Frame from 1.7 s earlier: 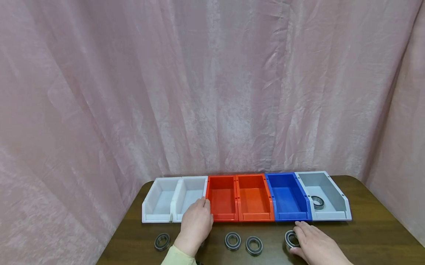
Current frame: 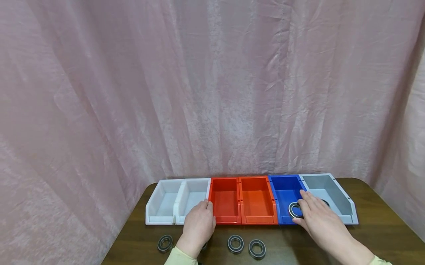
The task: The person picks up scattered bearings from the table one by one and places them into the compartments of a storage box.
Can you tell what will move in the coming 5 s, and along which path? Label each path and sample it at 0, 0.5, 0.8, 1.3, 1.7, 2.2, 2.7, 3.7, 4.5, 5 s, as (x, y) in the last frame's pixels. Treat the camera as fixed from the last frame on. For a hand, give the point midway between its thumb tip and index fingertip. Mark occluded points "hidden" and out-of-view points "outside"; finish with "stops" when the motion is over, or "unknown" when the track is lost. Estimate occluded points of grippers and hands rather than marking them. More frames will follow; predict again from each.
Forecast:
metal ball bearing: (297, 211) (294, 204) (293, 200) (291, 197) (290, 196) (288, 196) (287, 197) (286, 199) stops
right hand: (292, 211) (290, 205) (289, 201) (288, 198) (286, 197) (285, 197) (284, 197) stops

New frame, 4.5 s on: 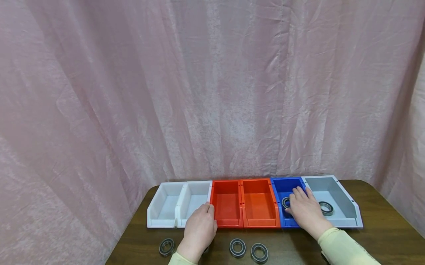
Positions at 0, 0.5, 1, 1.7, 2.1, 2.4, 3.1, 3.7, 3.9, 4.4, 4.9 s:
right hand: (286, 203) (286, 203) (286, 204) (286, 205) (287, 207) (287, 208) (283, 202) (284, 203) (284, 203) (287, 207) (294, 210)

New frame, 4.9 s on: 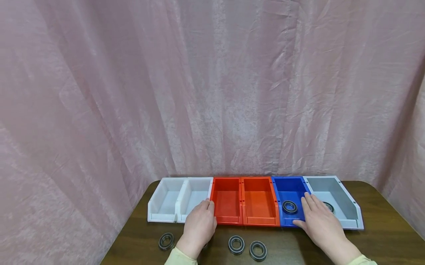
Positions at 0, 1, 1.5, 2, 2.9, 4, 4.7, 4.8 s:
left hand: (212, 209) (212, 210) (211, 209) (225, 216) (258, 248) (259, 257) (259, 253) (258, 253)

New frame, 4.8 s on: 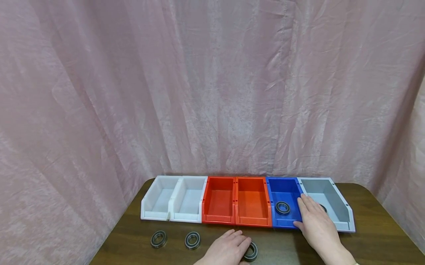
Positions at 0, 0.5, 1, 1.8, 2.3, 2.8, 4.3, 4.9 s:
metal ball bearing: (249, 251) (249, 251) (249, 251) (250, 252) (249, 252) (252, 251) (252, 227) (250, 218)
left hand: (250, 253) (249, 254) (250, 253) (250, 253) (251, 254) (253, 251) (253, 226) (251, 217)

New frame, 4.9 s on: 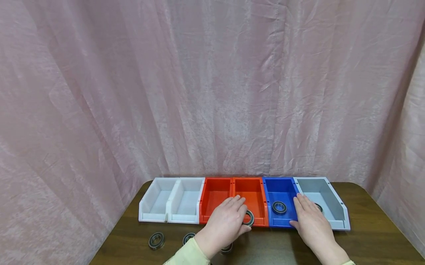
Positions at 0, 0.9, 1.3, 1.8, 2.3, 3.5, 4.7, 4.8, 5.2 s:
metal ball bearing: (246, 218) (247, 207) (246, 203) (247, 200) (246, 200) (248, 200) (248, 204) stops
left hand: (247, 217) (246, 207) (245, 203) (246, 201) (245, 200) (247, 199) (248, 203) stops

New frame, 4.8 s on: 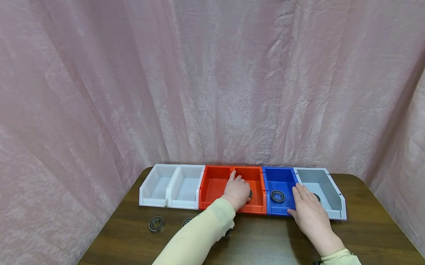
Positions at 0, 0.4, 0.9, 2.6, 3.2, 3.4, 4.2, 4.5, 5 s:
left hand: (246, 193) (245, 195) (246, 196) (242, 192) (239, 196) (234, 198) (229, 211) (226, 216) (224, 223)

